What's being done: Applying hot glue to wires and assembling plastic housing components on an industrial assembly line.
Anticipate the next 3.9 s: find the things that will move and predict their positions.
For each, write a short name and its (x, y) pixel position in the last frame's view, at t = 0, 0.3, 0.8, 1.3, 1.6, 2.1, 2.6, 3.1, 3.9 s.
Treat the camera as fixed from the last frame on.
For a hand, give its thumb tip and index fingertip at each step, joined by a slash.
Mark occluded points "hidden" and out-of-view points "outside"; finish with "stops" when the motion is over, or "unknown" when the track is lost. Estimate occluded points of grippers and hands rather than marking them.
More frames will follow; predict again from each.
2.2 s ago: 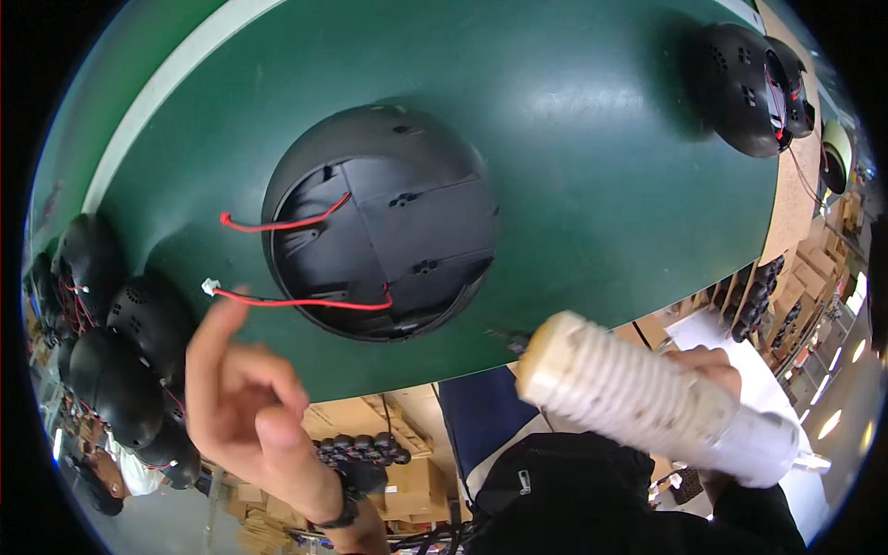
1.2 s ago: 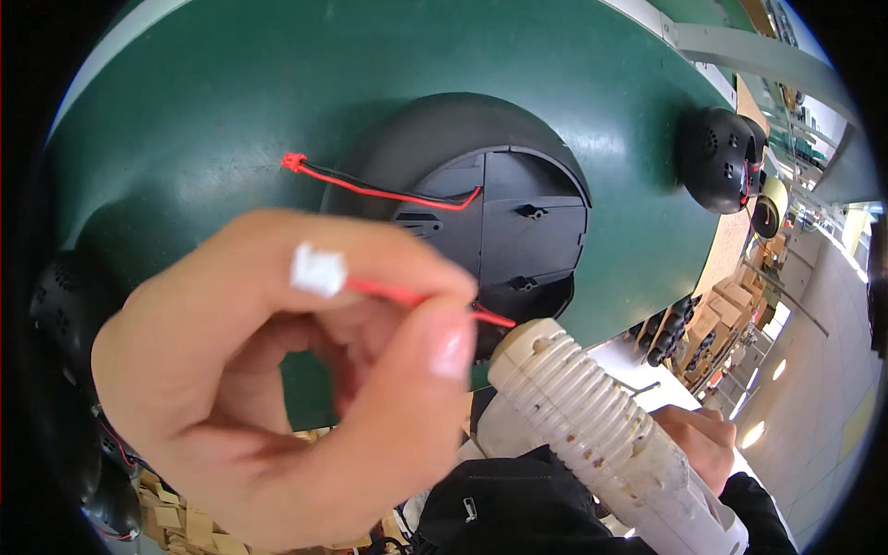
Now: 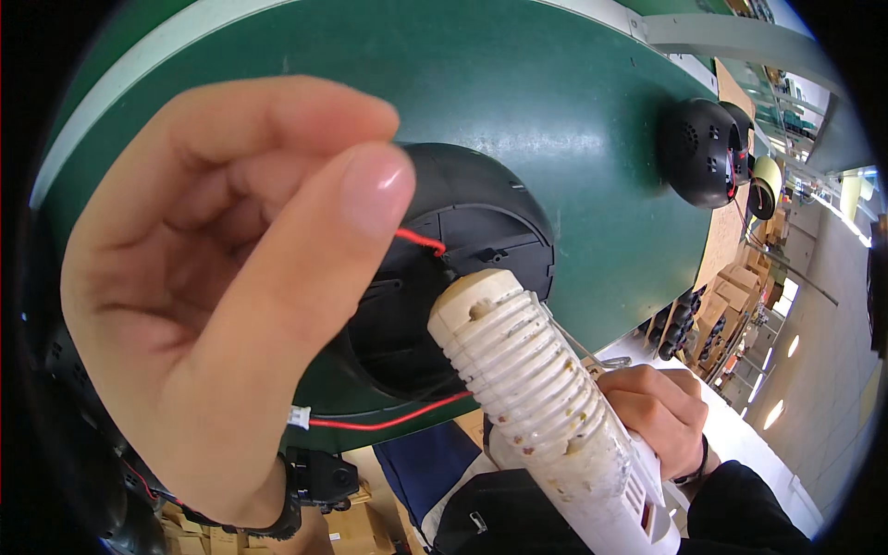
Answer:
white hot glue gun: (569, 430) (577, 419) (610, 439) (688, 366) (532, 209) (568, 237) stops
black round housing with wires: (437, 271) (437, 271) (437, 271) (434, 300) (294, 329) (280, 317) stops
black round housing with wires: (698, 153) (698, 153) (698, 153) (698, 153) (698, 153) (698, 153) (698, 153) (744, 168) (385, 537)
black round housing with wires: (738, 139) (738, 139) (738, 139) (738, 139) (738, 139) (738, 139) (702, 121) (703, 179) hidden
left hand: (291, 171)/(279, 139) (290, 280)/(268, 186) (237, 290)/(240, 196) (441, 341)/(262, 225) (322, 352)/(191, 274) (710, 421)/(655, 436) (660, 197)/(712, 96) (734, 217)/(749, 105) (387, 536)/(373, 540)
right hand: (586, 442)/(600, 401) (598, 437)/(610, 395) (613, 454)/(612, 413) (627, 375)/(653, 316) (512, 247)/(514, 191) (696, 157)/(727, 103) (670, 147)/(713, 88) (683, 188)/(713, 138) (456, 371)/(439, 319)

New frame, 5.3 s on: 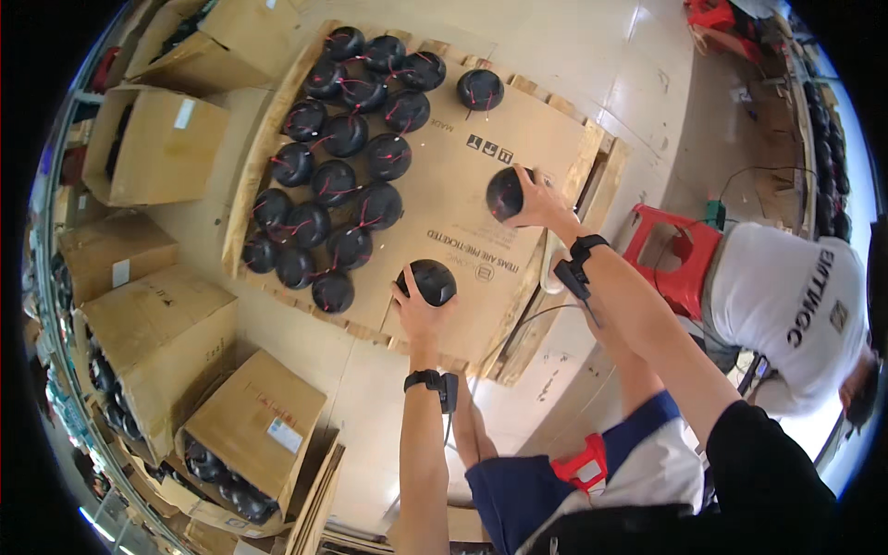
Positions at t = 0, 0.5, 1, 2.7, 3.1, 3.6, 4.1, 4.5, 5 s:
black round housing with wires: (427, 284) (432, 175) (437, 175) (420, 174) stops
black round housing with wires: (509, 194) (475, 146) (446, 130) stops
left hand: (455, 301)/(404, 263) (449, 193)/(407, 164) (457, 194)/(414, 167) (389, 266)/(373, 261) (377, 303)/(372, 305) (450, 385)/(446, 377) (348, 349)/(346, 341) (388, 454)/(403, 441) (479, 465)/(471, 455)
right hand: (507, 227)/(518, 162) (479, 177)/(465, 129) (490, 95)/(501, 88) (527, 286)/(523, 279) (517, 295)/(513, 289) (534, 279)/(527, 278) (682, 405)/(685, 383) (526, 533)/(522, 526) (576, 515)/(574, 507)

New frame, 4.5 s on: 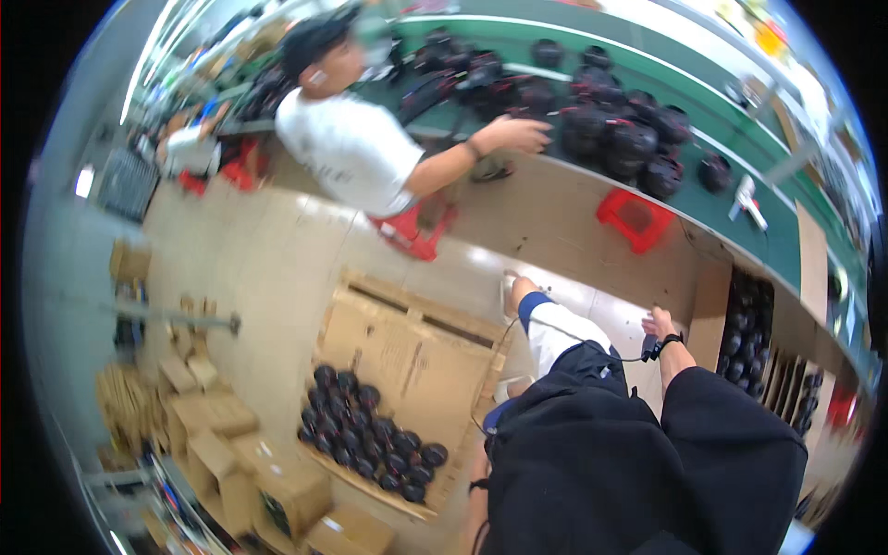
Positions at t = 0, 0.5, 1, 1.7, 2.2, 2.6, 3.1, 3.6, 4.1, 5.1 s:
left hand: (488, 446)/(485, 434) (515, 383)/(514, 385) (607, 247)/(604, 242) (664, 184)/(663, 183) (760, 56)/(757, 54) unknown
right hand: (651, 308)/(646, 311) (624, 258)/(619, 260) (711, 246)/(702, 245) (743, 303)/(738, 304) (770, 292)/(765, 296) (773, 286)/(768, 286) (759, 292)/(753, 293) (763, 287)/(759, 292) (762, 260)/(770, 254) (761, 260)/(769, 255)

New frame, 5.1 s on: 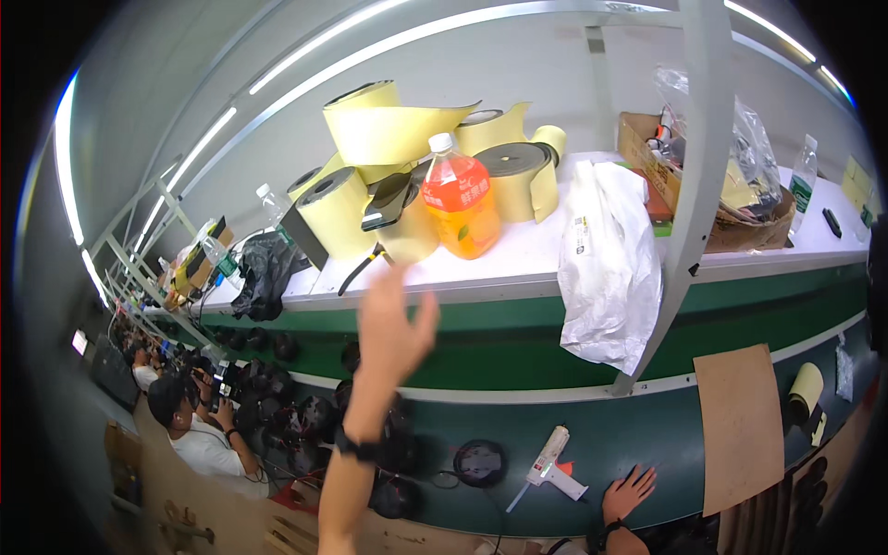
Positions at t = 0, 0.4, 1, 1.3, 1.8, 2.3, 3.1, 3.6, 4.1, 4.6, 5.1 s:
black round housing with wires: (480, 462) (480, 462) (480, 462) (480, 462) (480, 462) (480, 462) (480, 462) (480, 462) (479, 458) (510, 414) (510, 414)
black round housing with wires: (387, 349) (387, 349) (387, 349) (387, 349) (387, 349) (387, 349) (387, 349) (387, 349) (387, 349) (387, 349) (451, 362)
left hand: (431, 306)/(423, 282) outside (413, 526)/(420, 529) (398, 528)/(401, 536) (416, 533)/(428, 538) (413, 531)/(428, 535) (413, 535)/(428, 537) (408, 537)/(419, 541) (480, 490)/(453, 462) (458, 386)/(446, 370) (440, 363)/(427, 352)

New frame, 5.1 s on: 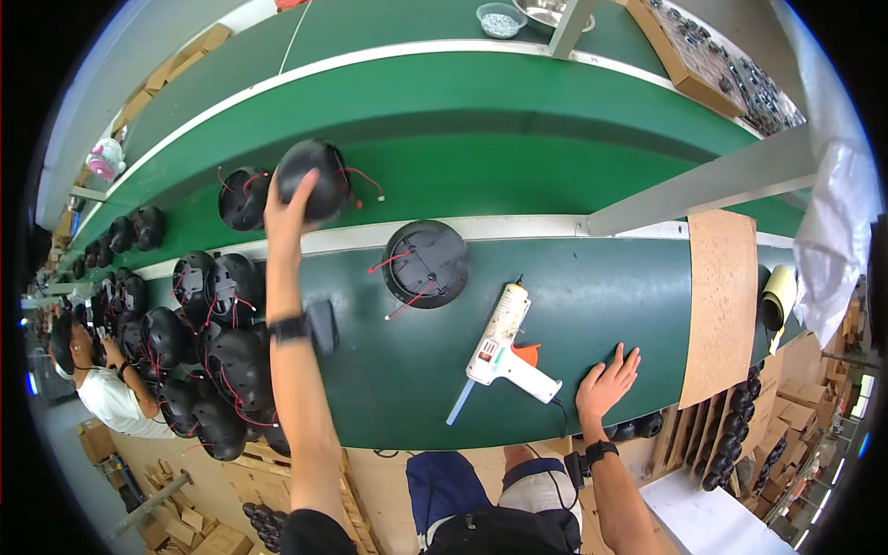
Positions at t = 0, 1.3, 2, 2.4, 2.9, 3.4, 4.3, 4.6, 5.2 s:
white hot glue gun: (504, 347) (596, 404) (483, 497) (479, 493) (507, 503) (522, 502) (508, 491) (537, 508) (560, 522)
black round housing with wires: (312, 180) (416, 423) (431, 419) (431, 419) (431, 419) (456, 430) (455, 419) (455, 419) (470, 425)
left hand: (287, 192)/(265, 176) (423, 455)/(374, 427) (421, 427)/(415, 421) (422, 427)/(416, 421) (413, 449)/(405, 437) (430, 471)/(398, 432) (440, 430)/(442, 421) (439, 433)/(440, 423) (441, 459)/(446, 404)
right hand: (594, 365)/(613, 342) (595, 437)/(603, 400) (501, 525)/(500, 490) (491, 513)/(497, 498) (513, 519)/(522, 504) (527, 519)/(539, 503) (518, 512)/(523, 498) (570, 543)/(579, 524) outside/(641, 538)

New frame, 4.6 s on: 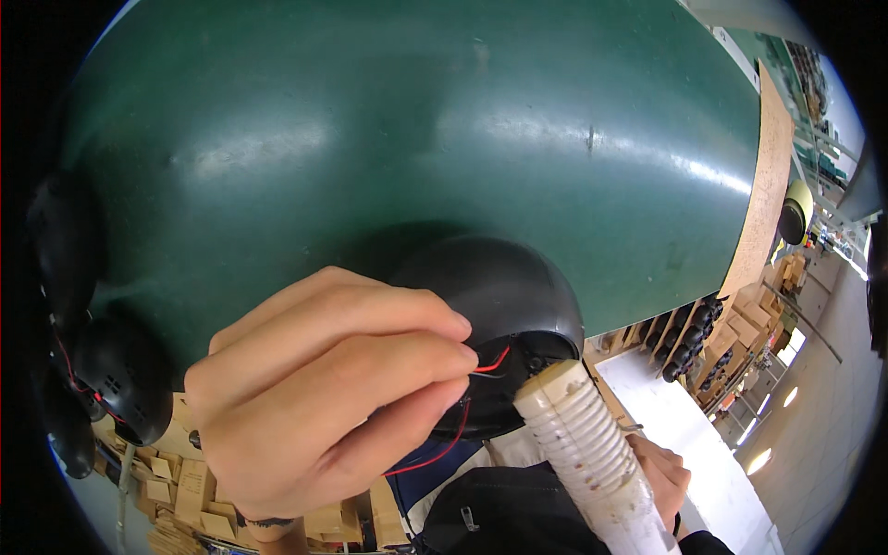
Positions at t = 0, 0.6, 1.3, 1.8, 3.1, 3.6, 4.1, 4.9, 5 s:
white hot glue gun: (594, 465) (569, 442) (674, 368) (657, 367) (557, 458) (609, 445) (560, 449) (586, 437) (590, 434)
black round housing with wires: (486, 329) (500, 329) (678, 43) stops
black round housing with wires: hidden hidden hidden (120, 161) (381, 300) (433, 295) (445, 310) stops
left hand: (433, 379)/(437, 353) (419, 405)/(433, 272) unknown
right hand: (635, 509)/(650, 482) (650, 496)/(664, 464) (641, 411)/(629, 403) (630, 412)/(618, 432) (564, 483)/(578, 457) (574, 481)/(591, 453) (566, 473)/(591, 447) (575, 468)/(597, 448) (576, 470)/(597, 448)

